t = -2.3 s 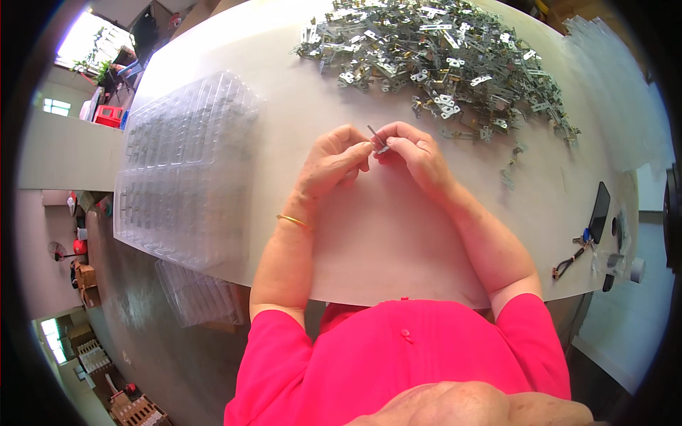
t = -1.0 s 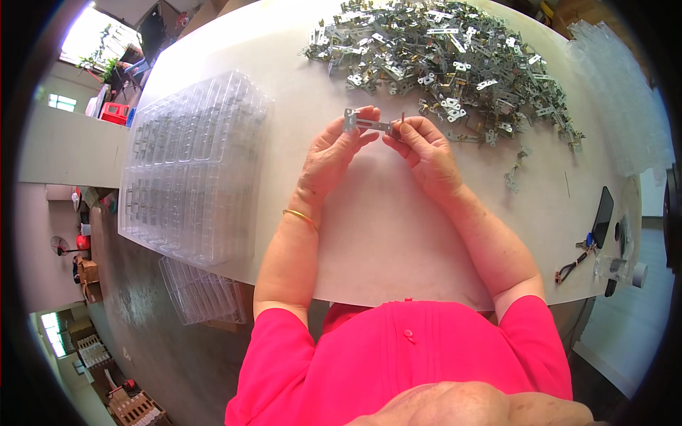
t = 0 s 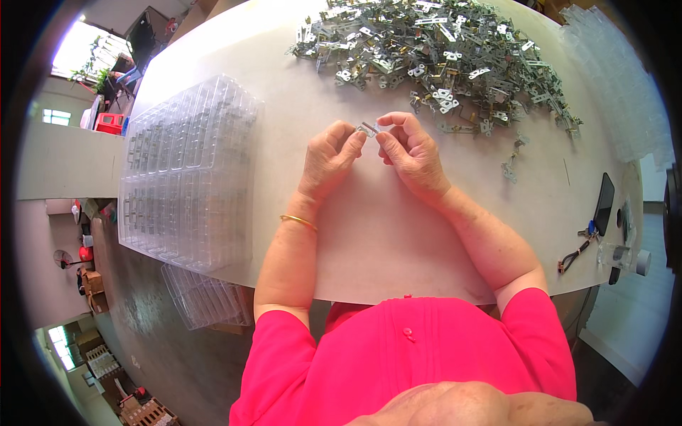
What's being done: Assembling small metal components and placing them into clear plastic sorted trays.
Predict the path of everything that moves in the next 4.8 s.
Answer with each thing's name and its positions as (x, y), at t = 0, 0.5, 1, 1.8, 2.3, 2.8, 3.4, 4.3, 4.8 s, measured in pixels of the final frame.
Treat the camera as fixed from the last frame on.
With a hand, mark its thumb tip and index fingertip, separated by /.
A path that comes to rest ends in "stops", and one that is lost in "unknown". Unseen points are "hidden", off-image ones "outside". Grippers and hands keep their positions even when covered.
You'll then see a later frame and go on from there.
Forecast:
thin metal pin tool: (371, 128) (385, 119) (375, 124) (371, 125) (380, 121) (388, 114) (378, 122) (374, 123) (381, 123)
slotted metal bracket: (365, 131) (373, 137) (357, 124) (374, 138) (374, 137) (374, 129) (370, 118) (353, 124) (352, 118)
left hand: (362, 133)/(361, 140) (370, 139)/(368, 146) (345, 123)/(355, 136) (368, 139)/(366, 146) (376, 148)/(369, 148) (361, 139)/(361, 135) (359, 131)/(358, 128) (353, 131)/(343, 136) (354, 129)/(342, 123)
right hand: (380, 136)/(378, 130) (385, 131)/(386, 126) (382, 134)/(382, 133) (388, 130)/(381, 126) (387, 128)/(382, 122) (392, 121)/(386, 120) (383, 134)/(382, 127) stops

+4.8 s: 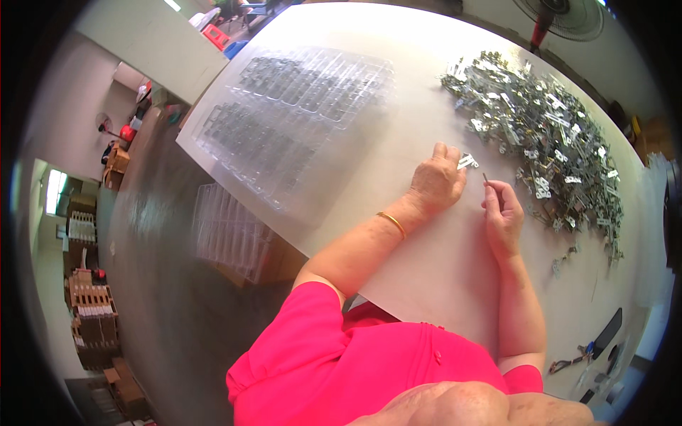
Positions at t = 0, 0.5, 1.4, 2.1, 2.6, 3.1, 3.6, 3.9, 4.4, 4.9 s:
thin metal pin tool: (486, 179) (491, 176) (493, 173) (493, 174) (492, 173) (489, 177) (457, 187) (435, 194) (440, 194) (453, 196)
slotted metal bracket: (466, 162) (464, 159) (247, 115) (259, 116) (262, 118) hidden hidden hidden hidden hidden
slotted metal bracket: (541, 216) (541, 216) (541, 216) (541, 216) (541, 216) (541, 216) (541, 216) (541, 216) (544, 227) (507, 182)
left hand: (463, 171)/(455, 161) (461, 167)/(455, 161) (249, 119)/(243, 123) (258, 124)/(251, 126) (259, 125)/(251, 127) (272, 116)/(264, 117) (514, 207)/(514, 203) (535, 214)/(535, 214) (535, 218)/(537, 217) (519, 172)/(513, 166)
right hand: (488, 189)/(486, 186) (493, 187)/(489, 182) (494, 184)/(490, 180) (494, 185)/(490, 180) (494, 183)/(490, 180) (490, 186)/(488, 181) (450, 207)/(451, 204) (438, 213)/(440, 204) (440, 214)/(447, 203) (462, 204)/(460, 202)

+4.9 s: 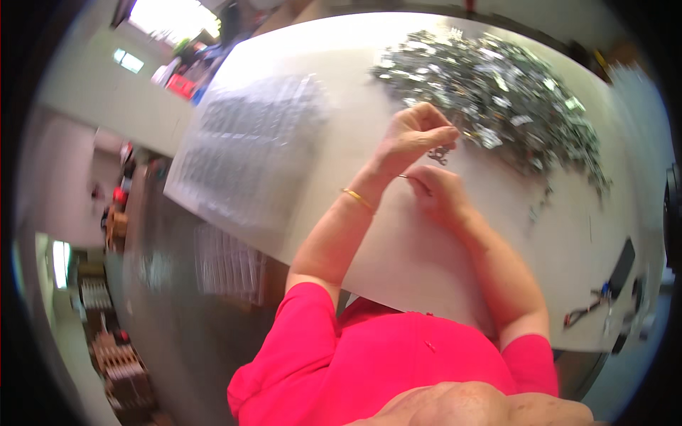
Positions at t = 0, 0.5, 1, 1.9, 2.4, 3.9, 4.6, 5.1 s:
thin metal pin tool: (404, 177) (432, 143) (430, 127) (423, 134) (441, 124) (424, 134) (433, 131) (432, 129)
slotted metal bracket: (445, 146) (403, 133) (404, 128) (416, 137) (417, 138) (417, 135) (418, 139) (409, 137)
left hand: (454, 132)/(447, 128) (406, 124)/(408, 118) (409, 133)/(408, 123) (406, 141)/(413, 128) (411, 145)/(416, 132) (406, 142)/(411, 129) (412, 147)/(412, 139) (382, 124)/(404, 123)
right hand: (415, 182)/(412, 180) (436, 154)/(432, 153) (434, 135)/(430, 132) (428, 140)/(426, 136) (440, 132)/(438, 131) (433, 136)/(425, 135) stops

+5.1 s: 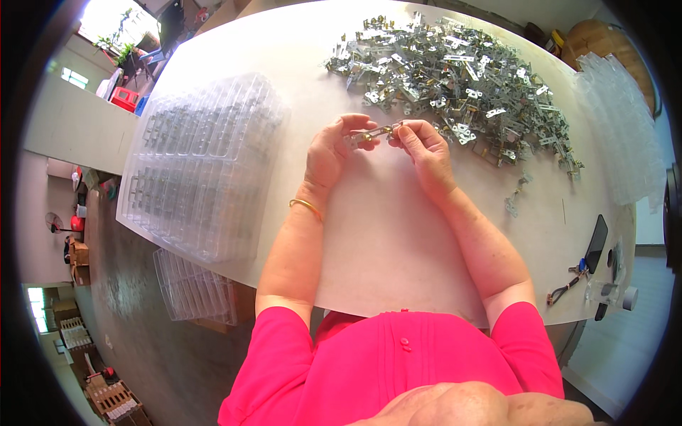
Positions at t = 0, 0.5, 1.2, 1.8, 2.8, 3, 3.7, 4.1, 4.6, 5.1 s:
thin metal pin tool: (400, 125) (396, 126) (380, 131) (383, 131) (384, 128) (382, 130) (388, 131) (396, 125) (391, 127) (402, 119)
slotted metal bracket: (373, 133) (365, 124) (373, 129) (375, 133) (371, 126) (371, 128) (388, 145) (394, 150) (376, 143) (384, 130)
left hand: (345, 123)/(368, 119) (356, 122)/(368, 114) (366, 132)/(372, 129) (373, 137)/(373, 131) (361, 128)/(368, 127) (364, 130)/(370, 129) (383, 145)/(379, 142) (390, 152)/(381, 148) (383, 144)/(374, 136) (379, 143)/(381, 122)
right hand: (401, 131)/(396, 130) (402, 129)/(396, 130) (388, 139)/(383, 137) (388, 143)/(386, 132) (390, 138)/(388, 139) (388, 139)/(387, 139) (398, 137)/(387, 135) (399, 129)/(393, 130) (394, 132)/(389, 132) (406, 124)/(400, 122)

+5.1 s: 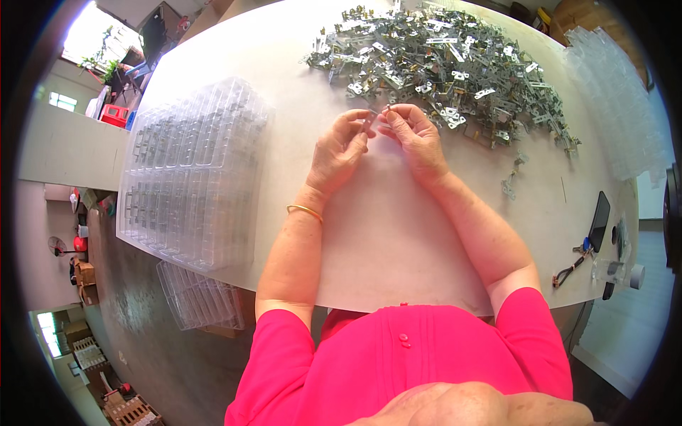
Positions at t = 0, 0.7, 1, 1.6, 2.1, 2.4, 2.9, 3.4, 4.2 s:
thin metal pin tool: (387, 109) (363, 130) (365, 130) (380, 109) (393, 111) (392, 107) (388, 115) (377, 119) (378, 127)
slotted metal bracket: (370, 121) (365, 117) (365, 114) (371, 122) (377, 129) (374, 124) (345, 107) (274, 189) (138, 144)
left hand: (366, 135)/(366, 113) (370, 136)/(364, 106) (367, 133)/(361, 106) (360, 133)/(366, 119) (378, 139)/(370, 124) (374, 133)/(369, 124) (353, 110)/(348, 104) (270, 208)/(259, 196) (139, 149)/(138, 152)
right hand: (392, 113)/(385, 111) (377, 136)/(374, 129) (376, 139)/(377, 135) (389, 117)/(385, 111) (398, 114)/(391, 110) (401, 112)/(394, 108) (392, 119)/(386, 115) (386, 124)/(380, 122) (386, 130)/(381, 128)

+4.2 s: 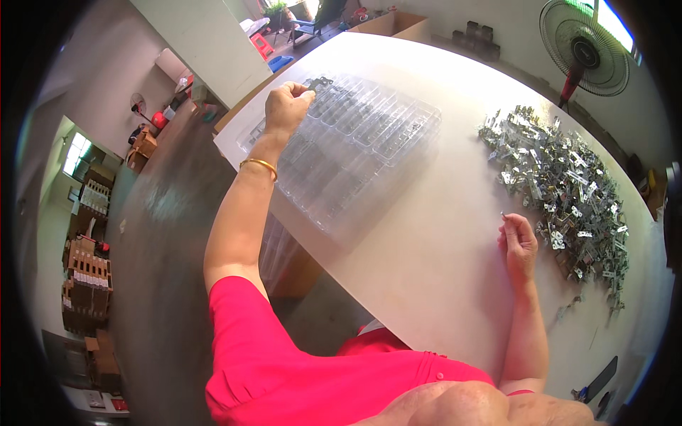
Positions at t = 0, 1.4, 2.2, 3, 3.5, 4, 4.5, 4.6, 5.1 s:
thin metal pin tool: (503, 215) (498, 214) hidden hidden hidden (460, 290) (512, 236) (513, 227) (508, 229)
slotted metal bracket: (568, 308) (568, 308) (568, 308) (576, 298) (592, 293) (526, 250) (500, 217) (498, 219) (498, 225)
left hand: (312, 92)/(307, 94) (350, 96)/(348, 99) (508, 290)/(504, 288) (567, 305)/(563, 292) (578, 297)/(575, 289) (530, 239)/(522, 239) (496, 227)/(496, 213) (496, 229)/(496, 215) (492, 232)/(495, 217)
right hand: (507, 221)/(504, 217) (502, 221)/(499, 218) (491, 268)/(493, 258) (472, 291)/(465, 284) (465, 293)/(458, 288) (470, 299)/(469, 292) (512, 250)/(509, 245) (515, 242)/(511, 239) (509, 242)/(507, 237)

